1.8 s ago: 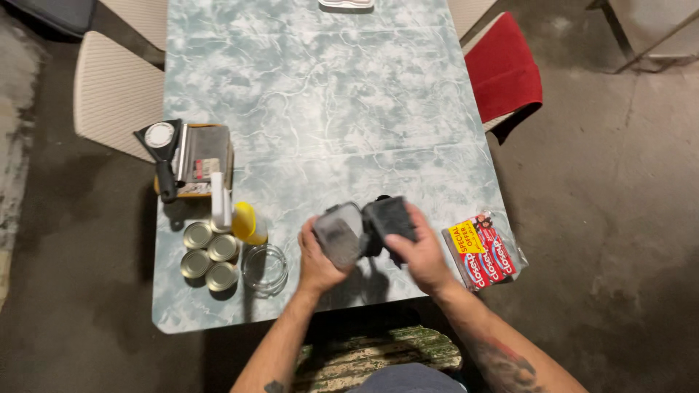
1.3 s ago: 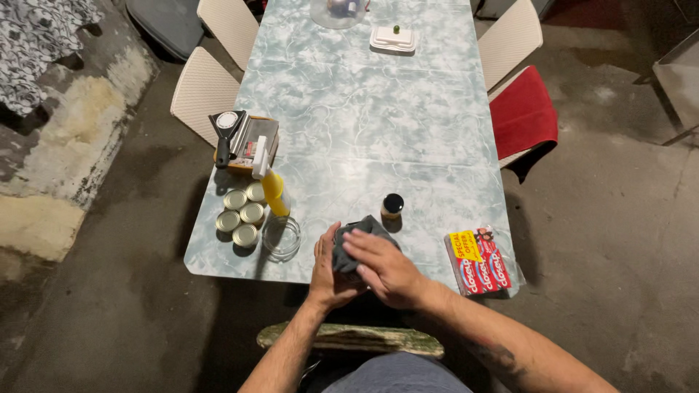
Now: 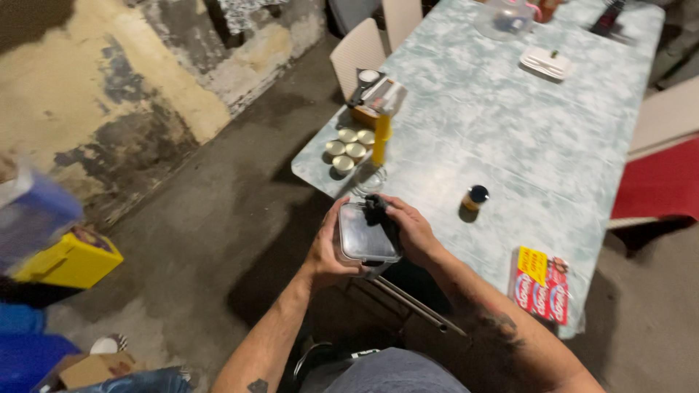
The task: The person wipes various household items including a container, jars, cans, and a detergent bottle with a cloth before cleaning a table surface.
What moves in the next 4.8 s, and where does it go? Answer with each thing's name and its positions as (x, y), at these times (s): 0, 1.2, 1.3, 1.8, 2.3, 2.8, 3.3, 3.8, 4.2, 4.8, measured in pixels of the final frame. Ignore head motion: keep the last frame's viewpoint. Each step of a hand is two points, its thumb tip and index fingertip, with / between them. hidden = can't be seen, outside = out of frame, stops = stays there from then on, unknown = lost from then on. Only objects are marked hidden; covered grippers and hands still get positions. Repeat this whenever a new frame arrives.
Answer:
clear plastic lidded container: (366, 235) outside outside outside outside outside outside outside outside outside
dark gray cloth: (380, 216) (138, 215) (143, 213) (107, 142) (31, 37) outside outside outside outside outside
left hand: (366, 273)/(347, 196) (115, 195)/(28, 186) (114, 189)/(35, 185) (63, 123)/(9, 124) outside outside outside outside outside outside
right hand: (389, 209)/(373, 196) (133, 185)/(113, 197) (136, 185)/(127, 183) (98, 141)/(98, 106) (31, 57)/(14, 4) outside outside outside outside outside

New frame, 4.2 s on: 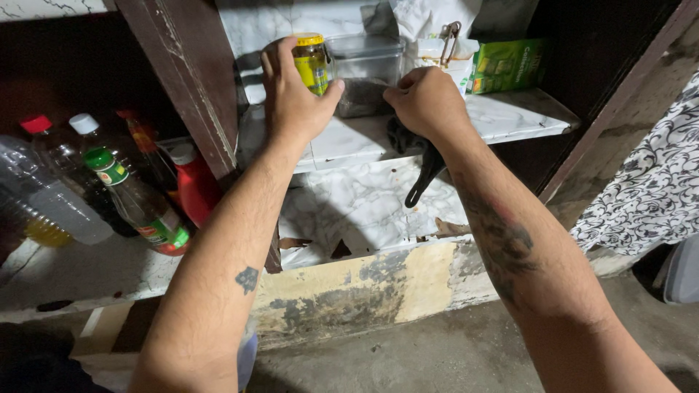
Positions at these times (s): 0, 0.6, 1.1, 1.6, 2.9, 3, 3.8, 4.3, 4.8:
clear plastic lidded container: (365, 76) (384, 61) stops
dark gray cloth: (415, 151) (394, 112) (357, 179) outside hidden hidden hidden hidden hidden
left hand: (336, 86)/(294, 41) (381, 159)/(380, 145) (353, 225)/(344, 201) outside unknown
right hand: (390, 94)/(403, 93) (381, 116)/(393, 101) (366, 183)/(356, 167) outside unknown

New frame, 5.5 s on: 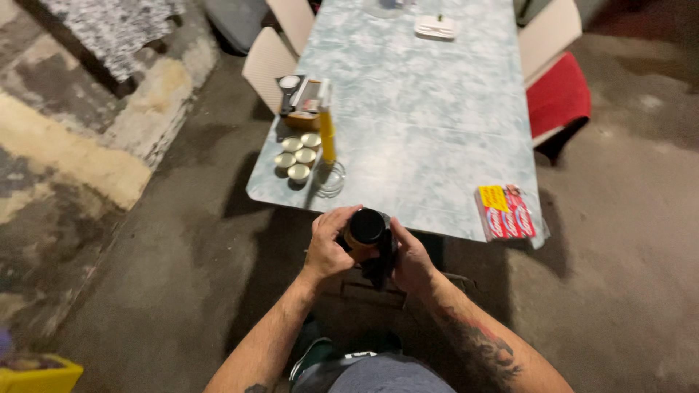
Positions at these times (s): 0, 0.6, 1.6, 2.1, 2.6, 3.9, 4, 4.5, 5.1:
dark gray cloth: (380, 262) (151, 212) outside outside outside outside outside outside outside
small glass jar with black lid: (365, 231) (165, 239) outside outside outside outside stops
left hand: (378, 254)/(362, 208) (197, 238)/(178, 218) outside outside outside outside outside outside outside
right hand: (392, 219)/(367, 222) (187, 247)/(168, 231) (6, 159)/outside outside outside outside outside outside outside

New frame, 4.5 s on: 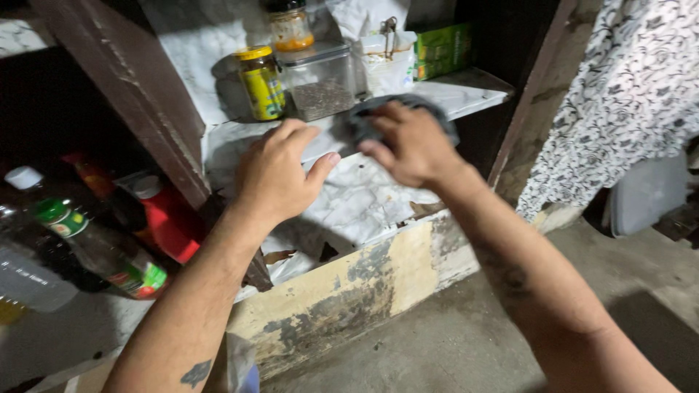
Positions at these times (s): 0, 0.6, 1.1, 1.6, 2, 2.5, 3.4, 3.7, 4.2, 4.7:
dark gray cloth: (402, 120) (501, 105) (567, 387) outside outside outside outside outside outside outside
left hand: (334, 156)/(316, 132) (364, 159)/(336, 118) (567, 363)/(578, 315) outside outside outside outside outside outside outside
right hand: (364, 147)/(368, 120) (464, 96)/(477, 95) (571, 338)/(551, 331) outside outside outside outside outside outside outside

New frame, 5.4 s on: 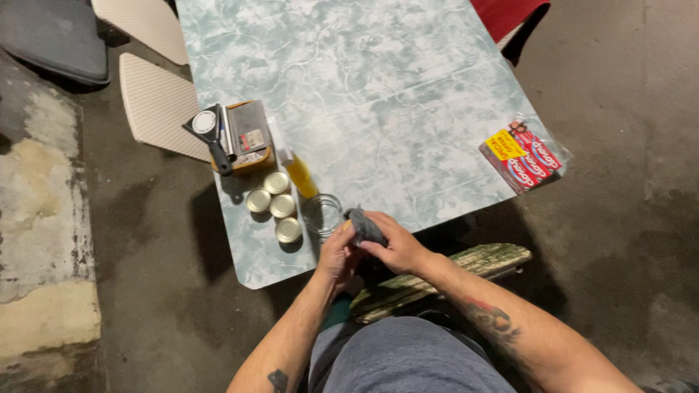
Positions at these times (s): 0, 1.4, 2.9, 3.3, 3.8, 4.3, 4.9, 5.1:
dark gray cloth: (365, 228) (410, 224) (547, 197) (531, 203) (547, 192) (450, 202) outside outside
tin can with gold top: (349, 231) (378, 217) (381, 191) stops
red Closeup toothpaste multipack: (521, 157) (521, 157) (521, 157) (515, 165) (511, 185) (407, 266) outside outside
left hand: (351, 225)/(360, 218) (390, 225)/(371, 206) (415, 207)/(403, 176) (487, 163)/(465, 153) (494, 185)/(493, 174) (387, 276)/(380, 245) outside outside
right hand: (365, 245)/(358, 216) (400, 209)/(391, 202) (548, 187)/(542, 189) (521, 195)/(521, 195) (522, 202)/(519, 189) (434, 210)/(420, 186) outside outside

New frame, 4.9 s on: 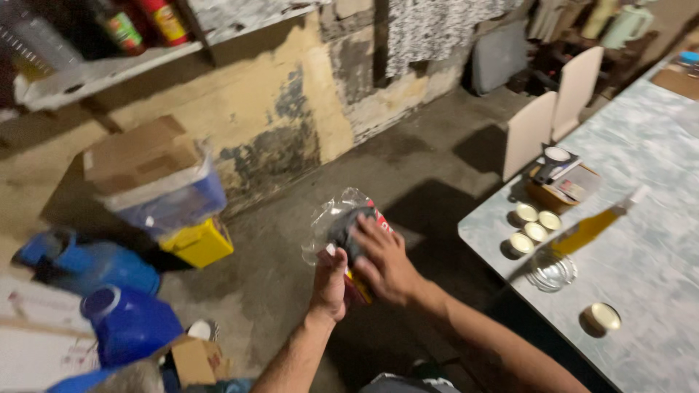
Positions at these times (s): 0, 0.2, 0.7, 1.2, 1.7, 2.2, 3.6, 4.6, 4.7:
dark gray cloth: (352, 229) (325, 216) (315, 186) (376, 143) (359, 98) (303, 40) outside outside outside
red Closeup toothpaste multipack: (355, 246) (329, 229) (313, 189) (333, 143) (329, 69) (292, 48) outside outside outside
left hand: (336, 255)/(348, 233) (308, 241)/(320, 225) (301, 200)/(304, 194) (306, 152)/(313, 148) (344, 89)/(318, 79) (297, 63)/(302, 61) (218, 7)/(226, 1) outside/(203, 0) (192, 6)/(208, 12)
right hand: (360, 258)/(356, 223) (325, 255)/(323, 222) (315, 217)/(318, 188) (373, 127)/(357, 132) (342, 112)/(347, 96) (304, 48)/(305, 39) outside outside outside

